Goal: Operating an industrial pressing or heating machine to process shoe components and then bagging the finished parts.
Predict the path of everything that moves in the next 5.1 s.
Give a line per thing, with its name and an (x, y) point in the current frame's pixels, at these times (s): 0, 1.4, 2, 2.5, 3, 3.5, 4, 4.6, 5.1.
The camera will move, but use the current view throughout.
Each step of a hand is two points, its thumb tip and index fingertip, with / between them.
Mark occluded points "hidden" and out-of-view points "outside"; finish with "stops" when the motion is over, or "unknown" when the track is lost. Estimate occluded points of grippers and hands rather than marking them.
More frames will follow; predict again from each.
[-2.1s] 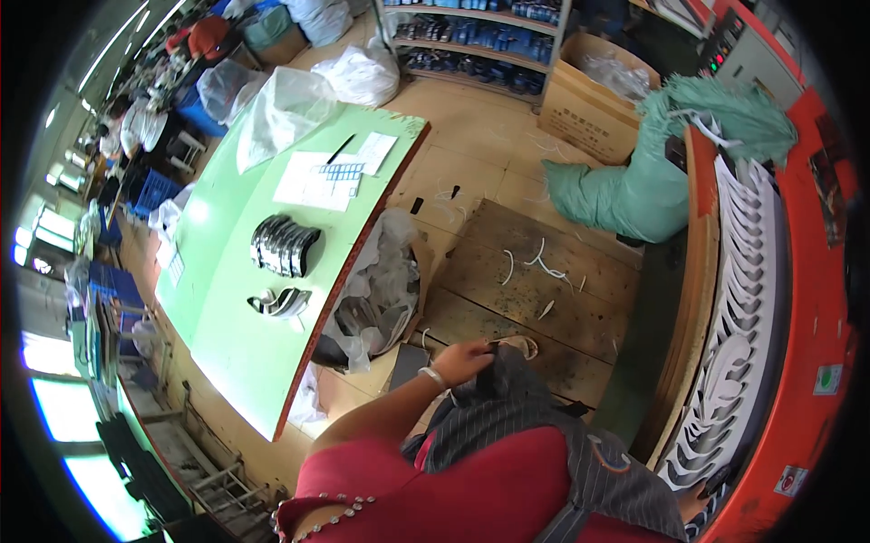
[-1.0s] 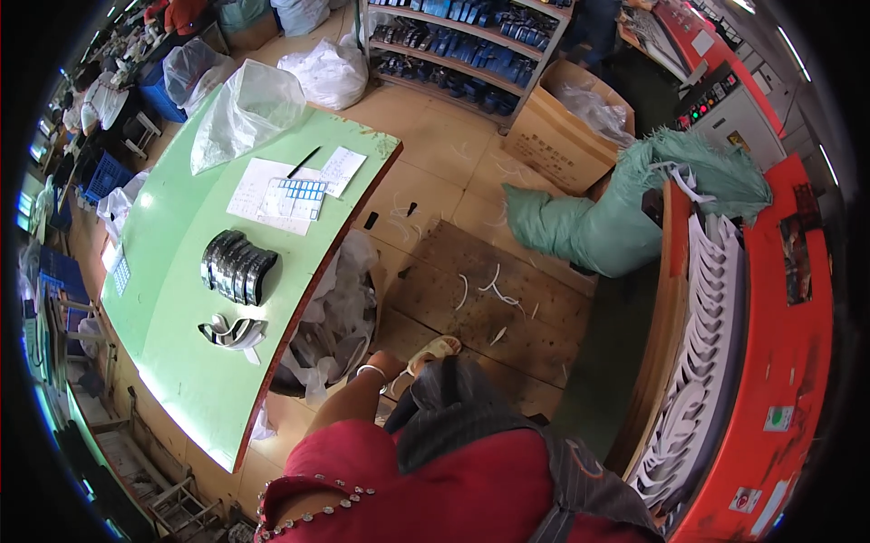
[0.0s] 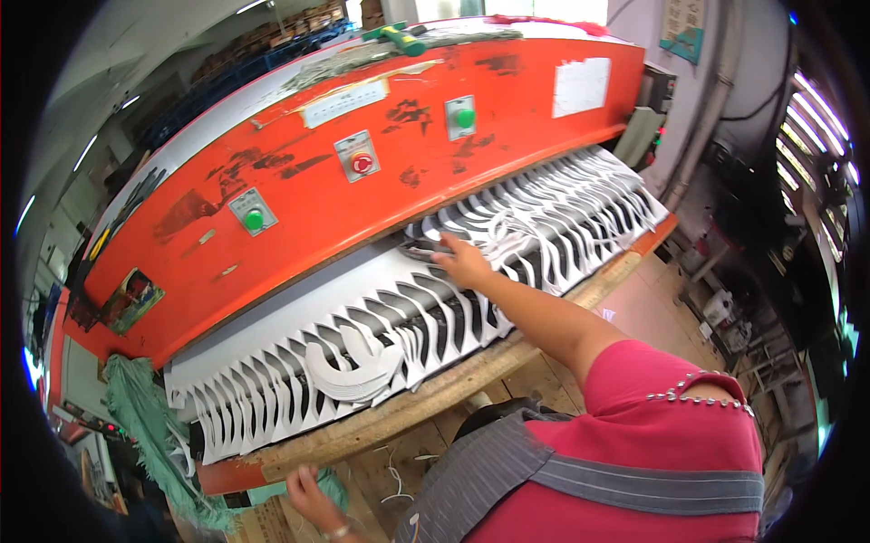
curved black metal cutting die: (424, 250) (384, 257) (402, 243) (448, 287) (480, 301) (455, 338) (442, 398) (440, 394) (418, 376)
left hand: (306, 476)/(312, 476) (423, 382)/(420, 385) (433, 414)/(430, 410) (415, 397)/(411, 374) (433, 296)/(441, 284) (458, 378)/(463, 350) (470, 429)/(450, 387) (474, 414)/(433, 390) (473, 422)/(442, 384)
right hand: (436, 257)/(444, 237) (387, 265)/(383, 249) (404, 264)/(420, 249) (465, 300)/(467, 293) (494, 329)/(493, 320) (490, 375)/(486, 350) (473, 426)/(462, 418) (460, 415)/(459, 407) (434, 397)/(437, 385)

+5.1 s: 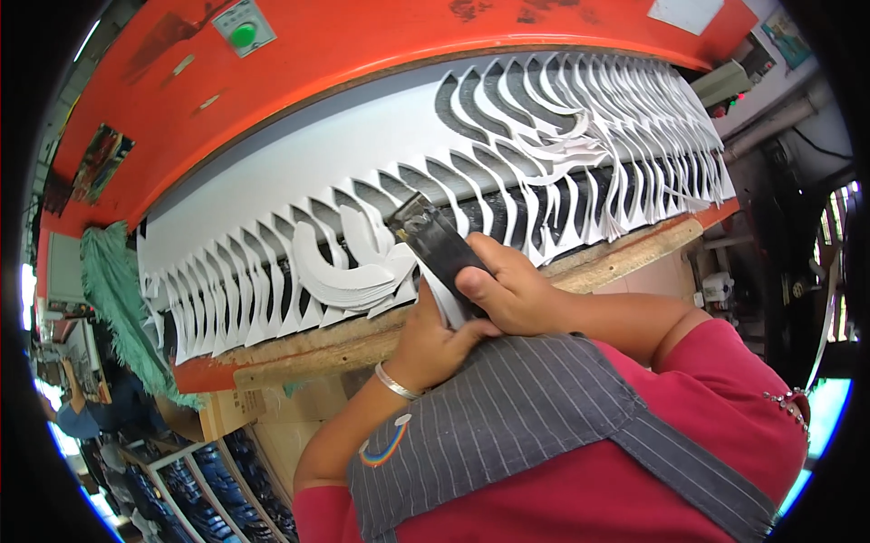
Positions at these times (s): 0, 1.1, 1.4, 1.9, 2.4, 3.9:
curved black metal cutting die: (438, 247) (497, 259) (494, 258) (491, 255) (488, 257) (465, 536)
stack of curved white cut pieces: (347, 276) (361, 278) (385, 255) (381, 235) (160, 371) (541, 531)
small bunch of curved white cut pieces: (443, 299) (376, 278) (381, 253) (377, 230) hidden hidden
left hand: (495, 332)/(465, 270) (342, 323)/(343, 295) (360, 282)/(366, 254) (362, 268)/(354, 245) (174, 355)/(166, 361) (550, 517)/(543, 514)
right hand: (454, 282)/(460, 267) (495, 288)/(518, 262) (493, 288)/(516, 262) (489, 281)/(515, 256) (495, 285)/(509, 257) (461, 526)/(457, 534)

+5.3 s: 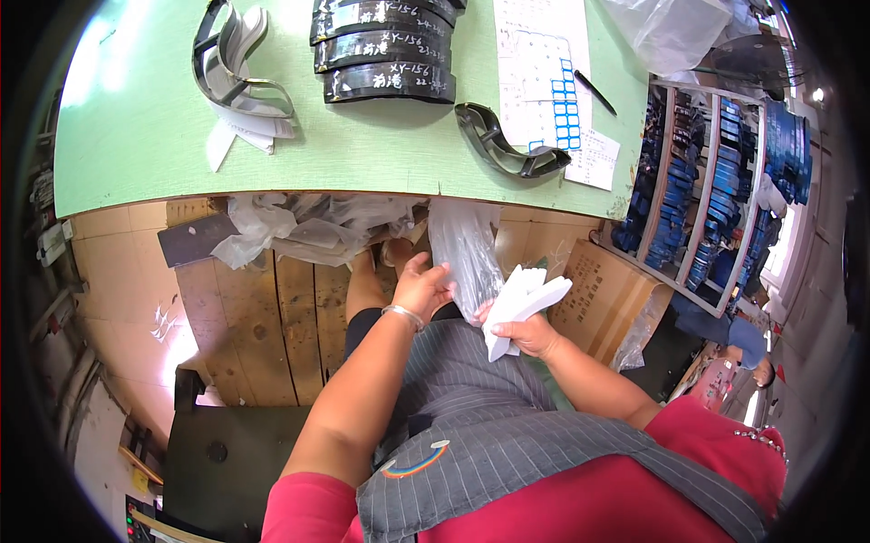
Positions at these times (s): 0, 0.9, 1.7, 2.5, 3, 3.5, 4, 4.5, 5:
stack of curved white cut pieces: (519, 304) (511, 264) (488, 184) (486, 253) (544, 275) (532, 246) (496, 256) (461, 265) (428, 274)
translucent plastic bag: (465, 254) (453, 235) (452, 217) (431, 208) (465, 191) (458, 203) hidden hidden hidden
crumpled clear plastic bag: hidden hidden (408, 182) (411, 286) (493, 283) (489, 259) hidden hidden hidden
left hand: (436, 257)/(436, 258) (413, 205)/(404, 185) (395, 203)/(382, 189) (367, 292)/(377, 278) (456, 202)/(434, 181) (483, 226)/(489, 211) (414, 210)/(392, 190) (321, 165)/(312, 150) (344, 275)/(344, 268)
right hand: (495, 329)/(484, 314) (485, 289)/(482, 254) (461, 204)/(461, 183) (463, 291)/(461, 270) (517, 314)/(521, 291) (499, 269)/(498, 252) (437, 165)/(438, 140) (436, 200)/(431, 167) (431, 310)/(435, 292)

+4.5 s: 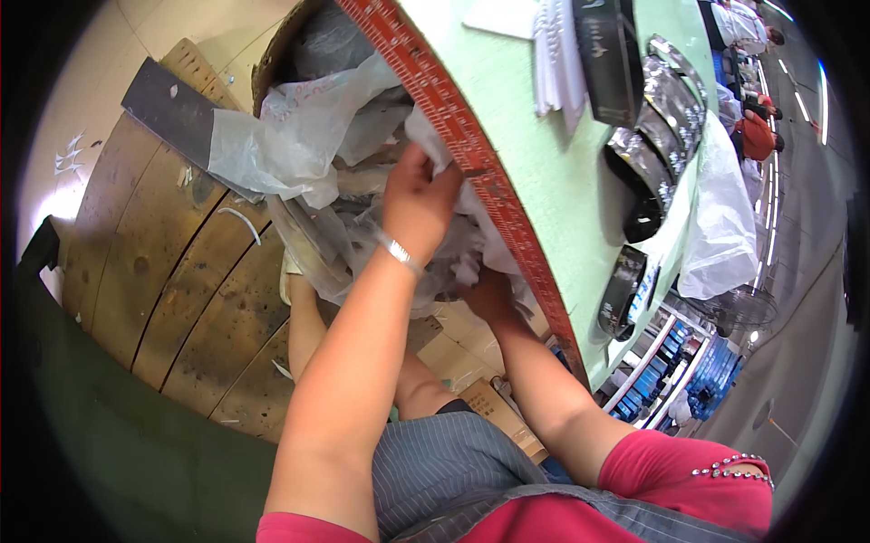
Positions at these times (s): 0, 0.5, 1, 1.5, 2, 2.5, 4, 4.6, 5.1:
stack of curved white cut pieces: (467, 375) (426, 365) (463, 390) (574, 413) (566, 453) (562, 421) (572, 416) (553, 420) (543, 417)
large clear plastic bag: hidden hidden (495, 487) (495, 487) (495, 487) (495, 487) (478, 478) (443, 474) (462, 470)
left hand: (452, 169)/(445, 143) (337, 307)/(335, 295) (463, 429)/(442, 407) (562, 433)/(544, 412) (549, 467)/(551, 453) (559, 426)/(561, 417) (574, 414)/(566, 408) (554, 422)/(551, 408) (537, 423)/(542, 412)
right hand: (455, 287)/(470, 252) (414, 407)/(416, 386) (408, 456)/(406, 420) (511, 478)/(509, 457) (545, 486)/(537, 483) (507, 493)/(499, 492) (497, 452)/(488, 452) (448, 477)/(442, 475) (482, 450)/(480, 450)

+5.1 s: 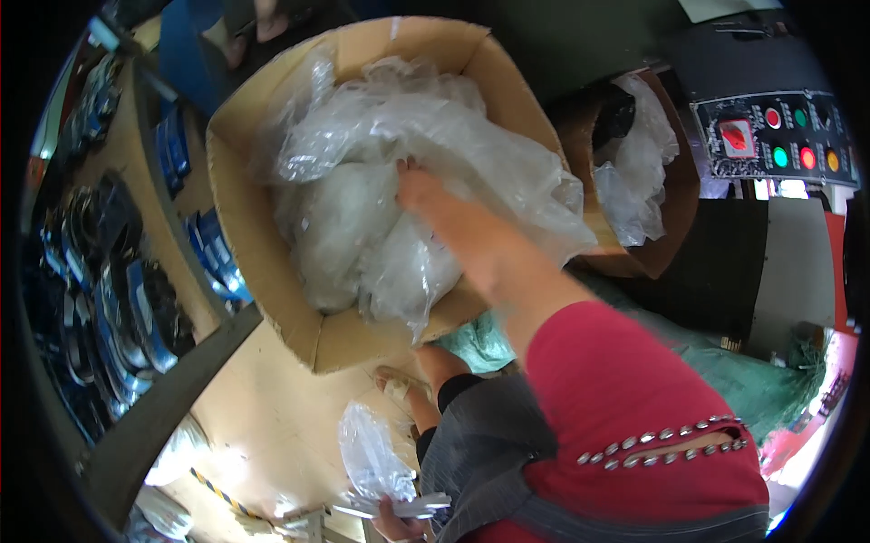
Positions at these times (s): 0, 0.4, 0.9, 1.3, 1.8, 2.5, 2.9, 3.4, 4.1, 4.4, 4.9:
stack of curved white cut pieces: (391, 505) (398, 502) (388, 493) (386, 493) (382, 490) (389, 491) (396, 495) (404, 486) (356, 502) outside (416, 492)
small clear plastic bag: (374, 455) (388, 455) (379, 442) (380, 442) (375, 440) (382, 448) (386, 439) (386, 437) (348, 442) outside (452, 504)
large clear plastic bag: (462, 149) (481, 157) (352, 264) (422, 311) (422, 311) (422, 311) (422, 311) (406, 257) hidden hidden outside
left hand: (406, 504)/(383, 497) (402, 501)/(386, 493) (391, 493)/(378, 487) (383, 485)/(383, 485) (376, 480)/(383, 491) (384, 484)/(376, 477) (393, 487)/(378, 477) (404, 480)/(391, 471) (347, 492)/(312, 477) outside (423, 501)/(390, 482)
right hand: (397, 197)/(395, 177) (362, 246)/(358, 232) (333, 328)/(311, 313) (433, 193)/(444, 171) (346, 291)/(341, 266) (491, 200)/(502, 173) (327, 185)/(324, 148) (471, 198)/(472, 192) (706, 56)/(684, 55) (605, 31)/(541, 21) (367, 183)/(320, 224)

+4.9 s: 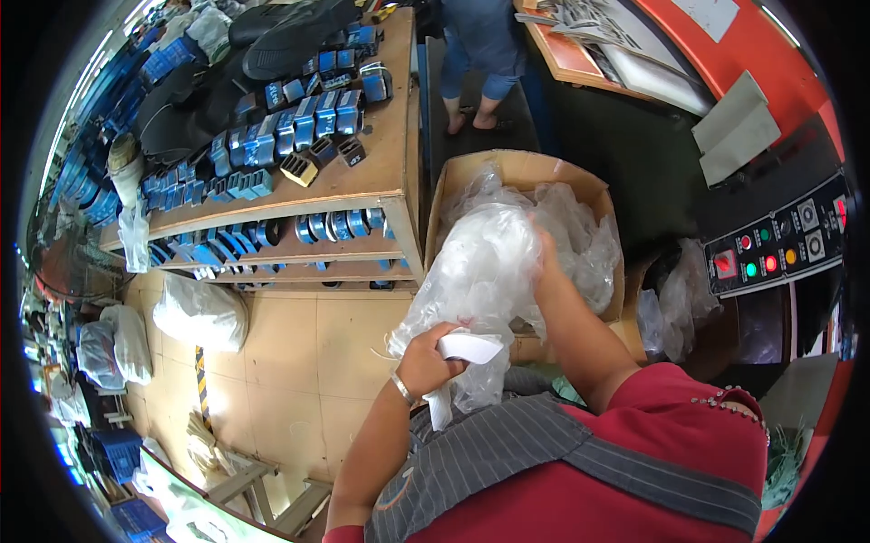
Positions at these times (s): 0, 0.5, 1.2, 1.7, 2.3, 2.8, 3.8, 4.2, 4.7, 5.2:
stack of curved white cut pieces: (466, 350) (290, 459) outside outside outside outside outside hidden hidden hidden
small clear plastic bag: (476, 377) (373, 440) outside outside outside outside outside hidden hidden hidden
large clear plastic bag: (478, 269) hidden hidden outside outside outside hidden hidden hidden hidden
left hand: (463, 364)/(461, 332) (319, 463)/(303, 434) outside outside outside outside unknown

